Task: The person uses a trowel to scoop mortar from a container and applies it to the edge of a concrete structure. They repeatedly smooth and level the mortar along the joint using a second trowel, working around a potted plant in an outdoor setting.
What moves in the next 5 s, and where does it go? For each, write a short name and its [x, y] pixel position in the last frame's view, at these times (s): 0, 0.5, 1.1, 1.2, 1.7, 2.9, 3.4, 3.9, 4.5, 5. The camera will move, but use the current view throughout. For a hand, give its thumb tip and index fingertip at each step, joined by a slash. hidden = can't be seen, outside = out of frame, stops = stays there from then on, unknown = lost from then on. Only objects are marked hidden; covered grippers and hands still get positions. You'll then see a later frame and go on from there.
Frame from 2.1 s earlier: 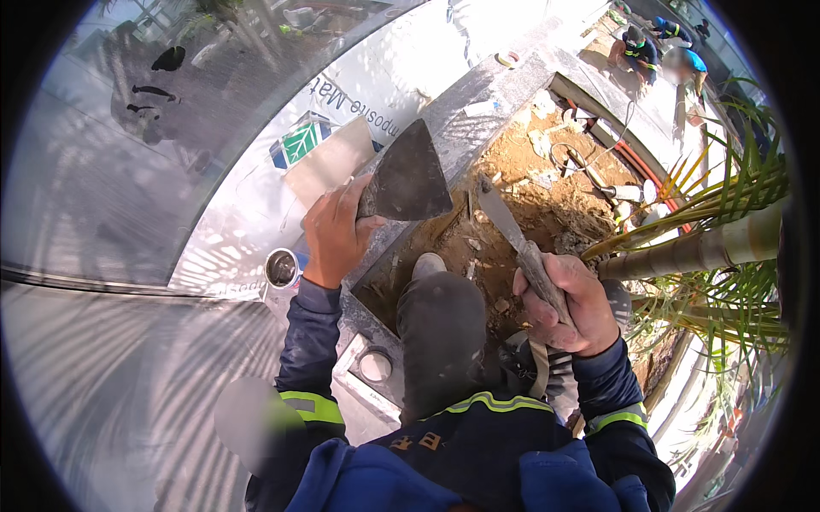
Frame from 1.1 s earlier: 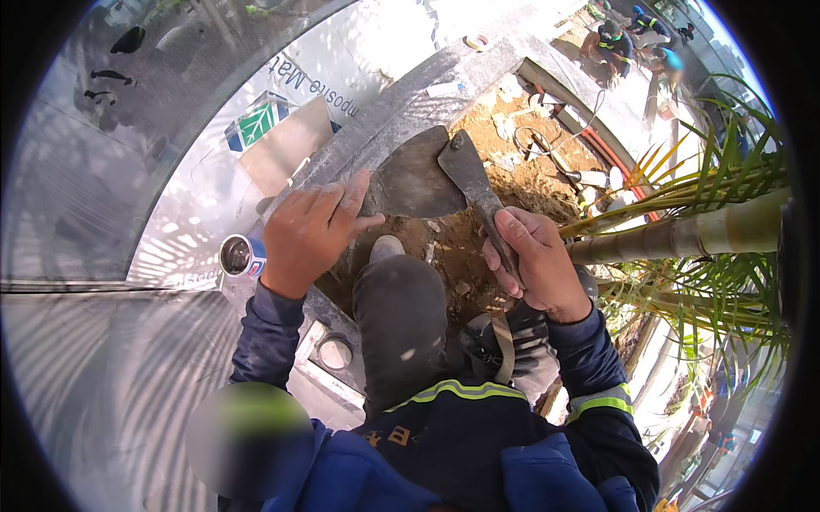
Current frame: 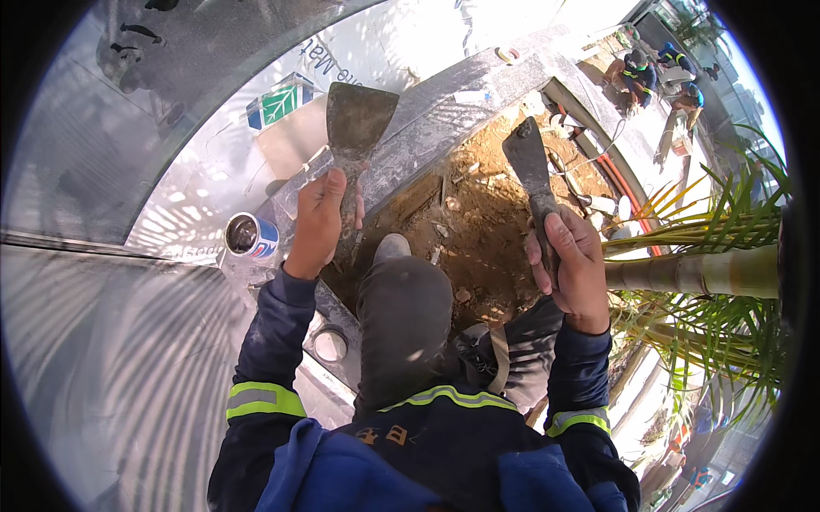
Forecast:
wide-blade scraper trowel: [354, 148] [370, 148] [426, 154] [407, 158] [360, 155] [382, 200] [425, 181] [429, 220] [443, 207] [440, 192]
narrow putty knife with wooden handle: [541, 196] [430, 196] [405, 169] [375, 195] [423, 175] [490, 186] [484, 122] [498, 148] [517, 148] [487, 177]
left hand: [345, 177]/[364, 166] [359, 173]/[390, 181] [398, 198]/[405, 196] [390, 199]/[397, 191] [358, 190]/[382, 172] [359, 195]/[364, 218] [401, 176]/[439, 202] [414, 193]/[446, 225] [411, 197]/[440, 230] [417, 192]/[448, 225]
right hand: [554, 210]/[534, 231] [445, 210]/[427, 230] [419, 195]/[414, 226] [409, 218]/[404, 247] [437, 201]/[410, 223] [506, 212]/[493, 168] [490, 170]/[493, 123] [534, 171]/[487, 186] [541, 170]/[497, 193] [518, 188]/[467, 212]

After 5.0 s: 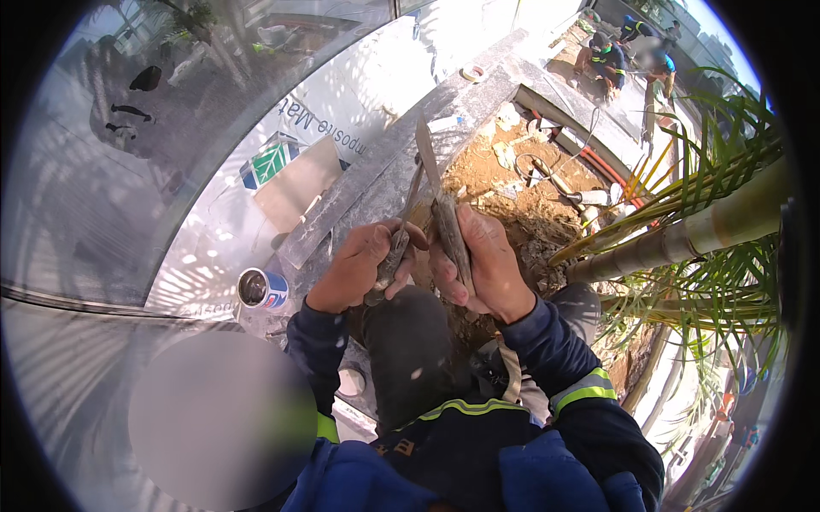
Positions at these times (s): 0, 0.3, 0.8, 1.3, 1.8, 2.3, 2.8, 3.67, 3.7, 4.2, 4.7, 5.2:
wide-blade scraper trowel: [404, 221] [387, 223] [394, 204] [427, 211] [435, 207] [413, 177] [396, 187] [320, 206] [316, 204] [292, 202] [308, 200] [252, 198]
narrow putty knife with wooden handle: [441, 200] [420, 217] [461, 217] [470, 222] [495, 154] [475, 176] [482, 203] [555, 164] [565, 162] [573, 190] [500, 207] [556, 185]
left hand: [379, 226]/[421, 250] [368, 223]/[410, 243] [375, 219]/[403, 229] [420, 226]/[413, 241] [422, 214]/[416, 236] [408, 189]/[407, 212] [406, 210]/[389, 200] [326, 224]/[316, 222] [323, 221]/[312, 220] [306, 201]/[314, 212] [313, 199]/[319, 207] [236, 175]/[247, 175]
right hand: [470, 203]/[430, 235] [460, 226]/[422, 265] [460, 240]/[449, 236] [463, 236]/[467, 205] [479, 198]/[485, 169] [470, 217]/[495, 175] [500, 221]/[473, 226] [564, 183]/[538, 192] [577, 177]/[551, 184] [590, 188]/[571, 183] [516, 211]/[501, 218] [556, 162]/[535, 162]

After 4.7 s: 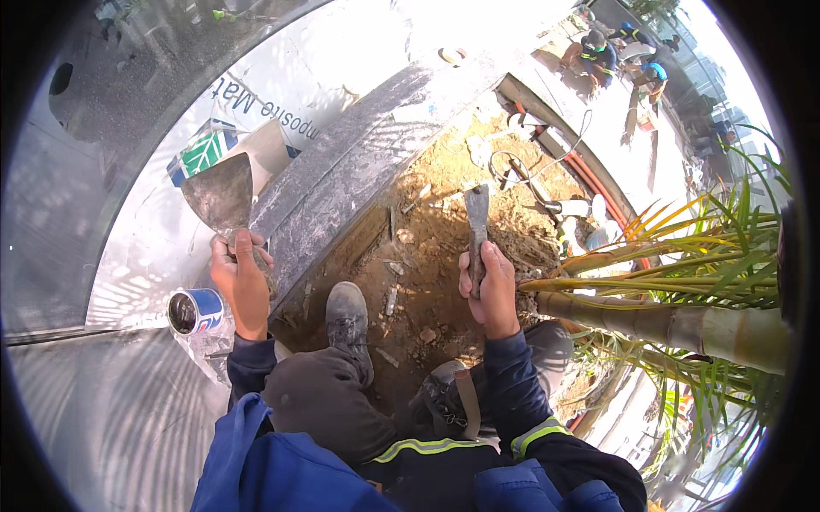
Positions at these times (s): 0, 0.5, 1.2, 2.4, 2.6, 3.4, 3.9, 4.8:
wide-blade scraper trowel: [232, 223] [167, 221] [187, 317] [194, 318] [196, 322] [240, 270] [239, 272] [247, 271]
narrow putty knife with wooden handle: [478, 234] [557, 223] [379, 276] [439, 248] [452, 218] [447, 192] [438, 169] [417, 187]
left hand: [237, 223]/[246, 230] [143, 196]/[159, 191] [195, 325]/[199, 320] [208, 333]/[218, 332] [207, 324]/[218, 325] [243, 279]/[254, 284] [232, 279]/[252, 290] [248, 280]/[258, 287]
right hand: [497, 242]/[478, 248] [562, 193]/[535, 190] [387, 281]/[380, 276] [445, 252]/[436, 246] [457, 221]/[447, 217] [453, 196]/[446, 193] [440, 176]/[434, 176] [414, 195]/[418, 188]

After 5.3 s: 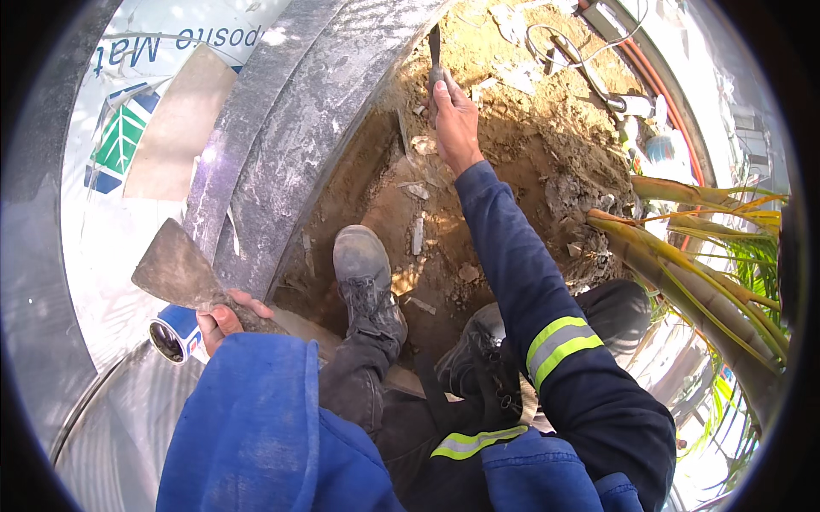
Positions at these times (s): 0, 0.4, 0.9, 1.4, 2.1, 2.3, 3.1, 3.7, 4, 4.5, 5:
wide-blade scraper trowel: [202, 289] [202, 289] [199, 292] [201, 288] [205, 287] [205, 291] [205, 291] [206, 290] [210, 289] [198, 295] outside
narrow putty knife with wooden handle: [436, 70] [400, 94] [391, 127] [372, 128] [473, 25] [447, 42] [416, 94] [411, 123] [420, 95] [425, 162] hidden
left hand: [211, 308]/[230, 298] [209, 309]/[228, 300] [207, 312]/[228, 299] [206, 314]/[231, 298] [207, 312]/[232, 295] [207, 314]/[231, 298] [208, 313]/[231, 296] [207, 312]/[231, 293] [208, 310]/[233, 293] [223, 306]/[224, 294] outside
right hand: [435, 85]/[433, 72] [390, 103]/[403, 89] [391, 140]/[401, 121] [364, 140]/[378, 121] [473, 35]/[479, 25] [453, 53]/[454, 46] [434, 113]/[422, 94] [413, 135]/[413, 116] [419, 110]/[420, 93] [426, 180]/[425, 153] unknown

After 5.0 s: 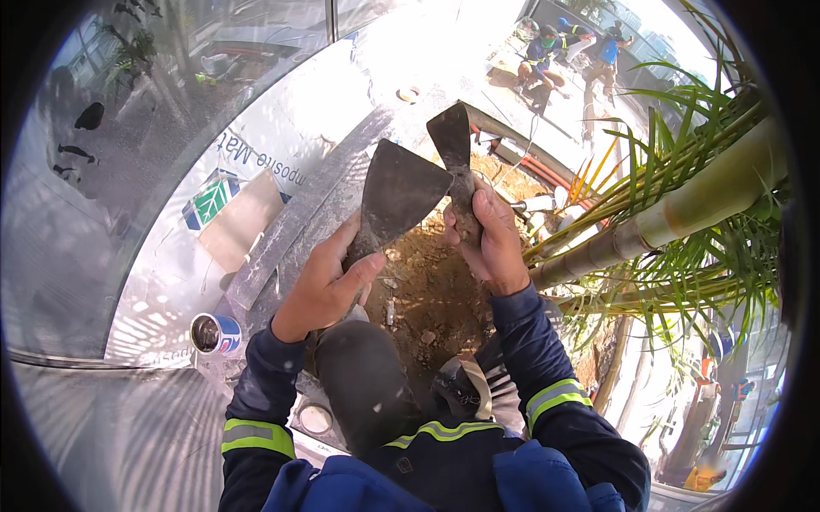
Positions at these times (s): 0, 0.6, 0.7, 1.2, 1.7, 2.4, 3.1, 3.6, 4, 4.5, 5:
wide-blade scraper trowel: [379, 227] [368, 236] [405, 269] [382, 288] [408, 294] [401, 304] [481, 311] [401, 247] [454, 295] [441, 267] [470, 316]
narrow putty knife with wooden handle: [460, 174] [475, 277] [509, 233] [515, 236] [521, 246] [488, 286] [513, 226] [473, 303] [498, 272] [489, 307] [521, 247]
left hand: [379, 254]/[375, 211] [367, 264]/[380, 222] [403, 298]/[412, 246] [392, 316]/[417, 272] [468, 315]/[460, 270] [403, 331]/[399, 274] [474, 324]/[476, 289] [410, 271]/[409, 237] [442, 315]/[458, 278] [443, 291]/[453, 268] [450, 326]/[464, 296]
right hand: [480, 193]/[451, 171] [490, 289]/[480, 247] [500, 281]/[497, 234] [534, 267]/[492, 299] [536, 271]/[486, 305] [478, 319]/[479, 291] [496, 296]/[513, 257] [484, 321]/[486, 295] [513, 270]/[469, 307] [518, 284]/[473, 315] [542, 269]/[495, 292]

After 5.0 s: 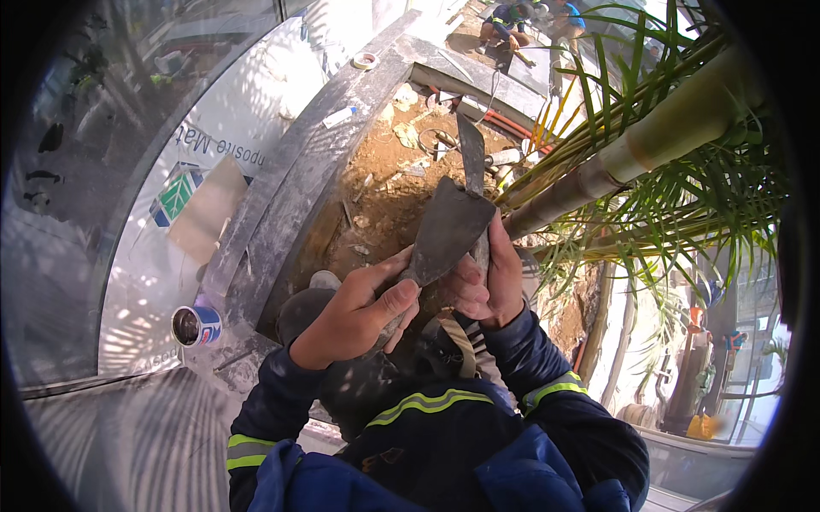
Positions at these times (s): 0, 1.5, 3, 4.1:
wide-blade scraper trowel: [428, 262] [354, 229] [329, 213] [398, 251]
narrow putty knife with wooden handle: [475, 187] [434, 220] [586, 195] [436, 249]
left hand: [405, 273]/[422, 244] [362, 263]/[336, 214] [342, 253]/[321, 213] [383, 278]/[377, 237]
right hand: [502, 209]/[452, 235] [428, 255]/[437, 211] [565, 221]/[594, 197] [444, 280]/[439, 236]

